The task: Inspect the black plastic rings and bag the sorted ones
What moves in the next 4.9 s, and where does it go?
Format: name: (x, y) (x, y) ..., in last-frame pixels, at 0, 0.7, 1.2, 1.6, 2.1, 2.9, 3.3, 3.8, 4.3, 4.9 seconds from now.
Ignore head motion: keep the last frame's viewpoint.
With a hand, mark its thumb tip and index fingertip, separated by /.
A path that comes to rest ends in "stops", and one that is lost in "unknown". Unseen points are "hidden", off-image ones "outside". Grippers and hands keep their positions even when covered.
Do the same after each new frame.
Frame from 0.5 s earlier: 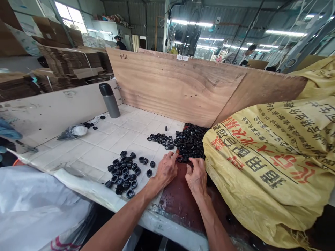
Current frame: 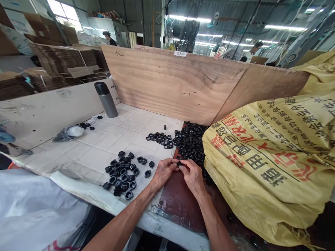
black plastic ring: (178, 163) (180, 163) (177, 164) (177, 167) (178, 167) (177, 166) (172, 170) hidden hidden hidden
handful of black plastic rings: (122, 183) (122, 183) (122, 183) (122, 183) (122, 183) (122, 183) (122, 183) (122, 183) (134, 179) (142, 179)
left hand: (176, 166)/(180, 163) (176, 167)/(180, 160) (177, 169)/(178, 162) (180, 171)/(181, 167) (180, 171)/(180, 166) (177, 169)/(180, 165) (174, 174)/(175, 169) (155, 188)/(157, 177) (141, 189)/(134, 168) (147, 182)/(145, 170)
right hand: (183, 167)/(179, 163) (182, 166)/(180, 161) (180, 167)/(178, 162) (179, 163)/(181, 170) (183, 162)/(180, 171) (179, 165)/(179, 167) (175, 169)/(175, 169) (161, 185)/(164, 173) (135, 198)/(140, 168) (142, 187)/(144, 169)

